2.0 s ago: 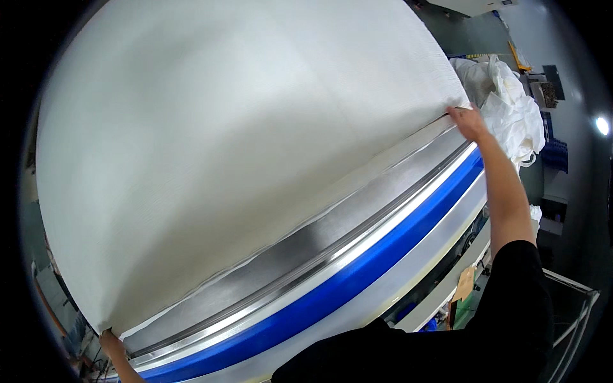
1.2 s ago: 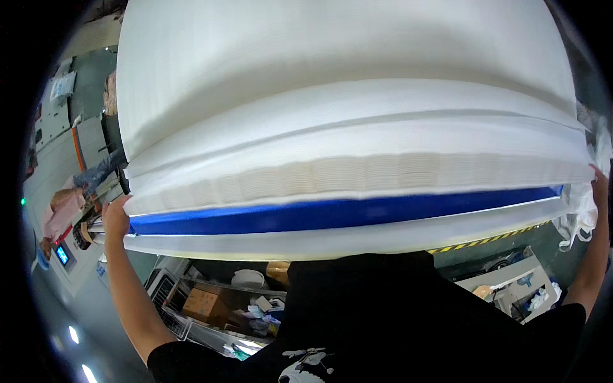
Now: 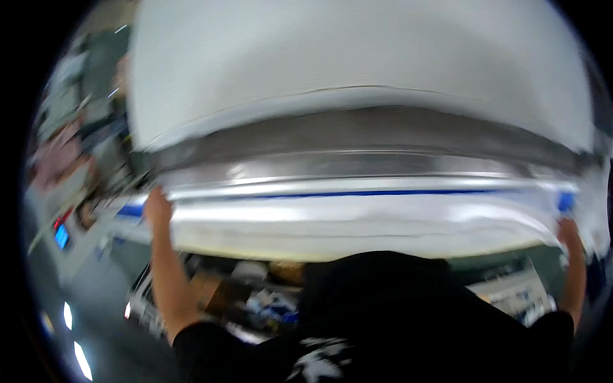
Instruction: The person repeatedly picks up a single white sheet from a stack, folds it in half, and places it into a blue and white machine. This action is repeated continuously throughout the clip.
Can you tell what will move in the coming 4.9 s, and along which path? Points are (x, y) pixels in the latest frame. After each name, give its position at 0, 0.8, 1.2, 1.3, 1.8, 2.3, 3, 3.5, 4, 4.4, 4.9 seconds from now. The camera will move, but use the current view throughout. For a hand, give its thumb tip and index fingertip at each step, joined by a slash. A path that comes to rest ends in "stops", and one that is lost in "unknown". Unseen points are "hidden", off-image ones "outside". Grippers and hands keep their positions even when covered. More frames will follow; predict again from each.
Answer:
pleated white sheet bundle: (364, 218) (368, 219) (282, 217) (282, 217) (282, 217) (282, 217) (282, 217) (282, 217) hidden hidden hidden
pleated white sheet bundle: hidden hidden hidden hidden hidden hidden (197, 118) (197, 114) (199, 117) (247, 112) (377, 106)
left hand: (160, 193)/(157, 182) (445, 202)/(439, 195) (309, 161)/(308, 149) (317, 177)/(314, 163) (223, 152)/(218, 145) (200, 148)/(193, 140) (161, 137)/(143, 128) (161, 134)/(148, 124) (164, 137)/(154, 131) (161, 155)/(154, 139) (153, 143)/(156, 137)
right hand: (555, 230)/(555, 227) (486, 225)/(485, 209) (471, 206)/(474, 196) (459, 207)/(463, 198) (314, 159)/(323, 155) (154, 113)/(160, 108) (155, 107)/(159, 102) (155, 103)/(160, 97) (156, 104)/(160, 97) (179, 134)/(185, 123) (517, 118)/(517, 120)

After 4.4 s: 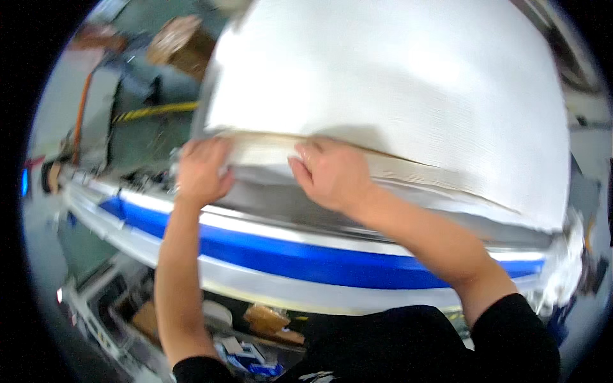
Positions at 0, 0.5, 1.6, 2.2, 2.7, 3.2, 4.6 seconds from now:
pleated white sheet bundle: (383, 172) (439, 194) (486, 211) (434, 286) (358, 281) (425, 278) (271, 298)
left hand: (225, 167)/(228, 142) (206, 145)/(210, 139) (180, 153)/(187, 140) (182, 254)/(183, 249) (174, 228)/(169, 224) (325, 203)/(321, 192) (419, 278)/(419, 267)
right hand: (299, 158)/(305, 149) (523, 211)/(521, 212) (563, 243)/(563, 235) (540, 283)/(538, 279) (533, 282)/(532, 281) (514, 285)/(515, 274) (416, 299)/(412, 231)

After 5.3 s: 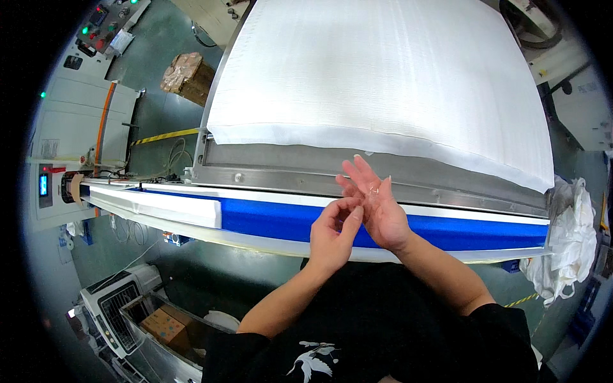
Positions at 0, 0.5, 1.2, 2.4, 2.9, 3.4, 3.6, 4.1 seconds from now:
left hand: (359, 208)/(359, 203) (356, 209)/(360, 203) (359, 212)/(363, 205) (266, 166)/(263, 152) (260, 163)/(256, 147) (231, 139)/(226, 120) (232, 138)/(226, 122) (231, 145)/(227, 135)
right hand: (386, 175)/(350, 162) (381, 197)/(349, 166) (370, 205)/(344, 174) (240, 116)/(245, 115) (238, 112)/(243, 110) (239, 109)/(244, 108) (240, 109)/(244, 107) (238, 114)/(241, 110)

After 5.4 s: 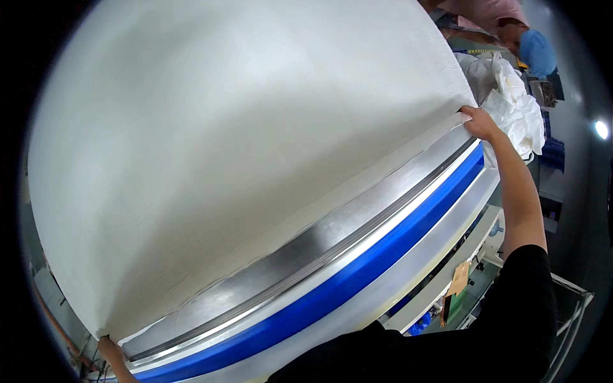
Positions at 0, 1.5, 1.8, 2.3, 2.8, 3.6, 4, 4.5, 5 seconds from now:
pleated white sheet bundle: (306, 213) (280, 323) (312, 294) (286, 323) (218, 356) (218, 356) (218, 356) (218, 356) hidden
pleated white sheet bundle: hidden hidden hidden hidden hidden hidden hidden (134, 293) (190, 275)
left hand: (110, 335)/(109, 334) (156, 375)/(155, 374) (139, 352)/(132, 344) (338, 293)/(340, 282) (146, 328)/(140, 323) (143, 326)/(133, 322) (142, 328)/(131, 323) (117, 328)/(106, 325) (125, 345)/(110, 327)
right hand: (467, 119)/(461, 112) (489, 169)/(488, 166) (486, 190)/(485, 187) (423, 247)/(417, 231) (368, 241)/(372, 234) (97, 315)/(97, 308) (96, 311)/(95, 304) (94, 308)/(93, 302) (197, 268)/(206, 256)

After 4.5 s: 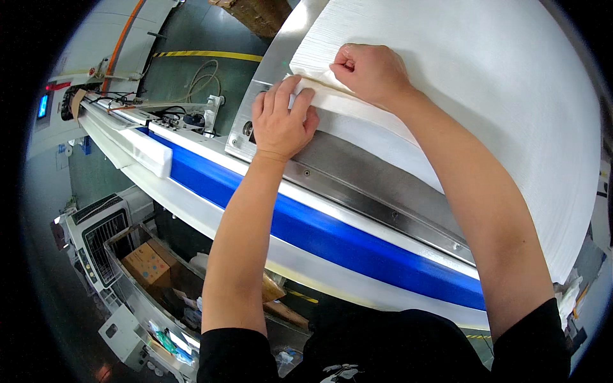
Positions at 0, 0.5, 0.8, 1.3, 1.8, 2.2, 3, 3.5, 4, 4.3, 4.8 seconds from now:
pleated white sheet bundle: (388, 132) (412, 182) (436, 195) (452, 235) (446, 221) (428, 270) (436, 287) (496, 298) (397, 272) (117, 134) (117, 134)
left hand: (307, 109)/(311, 89) (273, 128)/(294, 96) (282, 92)/(285, 89) (241, 93)/(241, 83) (224, 95)/(237, 85) (189, 160)/(205, 150) (193, 176)/(187, 170) (446, 233)/(454, 228) (478, 293)/(483, 290) (452, 252)/(458, 247) (358, 165)/(333, 140)
right hand: (337, 67)/(343, 65) (494, 209)/(495, 209) (545, 254)/(539, 258) (554, 283)/(552, 281) (558, 294)/(559, 284) (549, 319)/(551, 310) (520, 325)/(520, 321) (507, 321)/(509, 314) (488, 308)/(495, 296) (483, 299)/(492, 291) (462, 223)/(464, 221)

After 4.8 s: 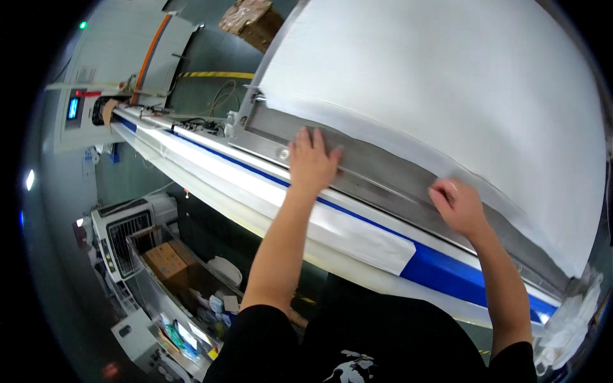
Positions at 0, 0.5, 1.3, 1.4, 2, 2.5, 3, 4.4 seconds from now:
pleated white sheet bundle: hidden hidden (353, 113) (354, 113) (354, 113) (399, 144) (472, 194) (489, 253)
left hand: (336, 148)/(315, 129) (351, 158)/(329, 131) (293, 100)/(289, 78) (293, 100)/(289, 81) (292, 99)/(290, 80) (278, 115)/(280, 102) (267, 102)/(273, 96) (202, 124)/(216, 117)
right hand: (435, 193)/(438, 192) (308, 73)/(312, 72) (310, 68)/(316, 68) (312, 69)/(318, 69) (311, 69)/(317, 68) (342, 115)/(348, 110) (545, 239)/(543, 241) (570, 321)/(573, 311)

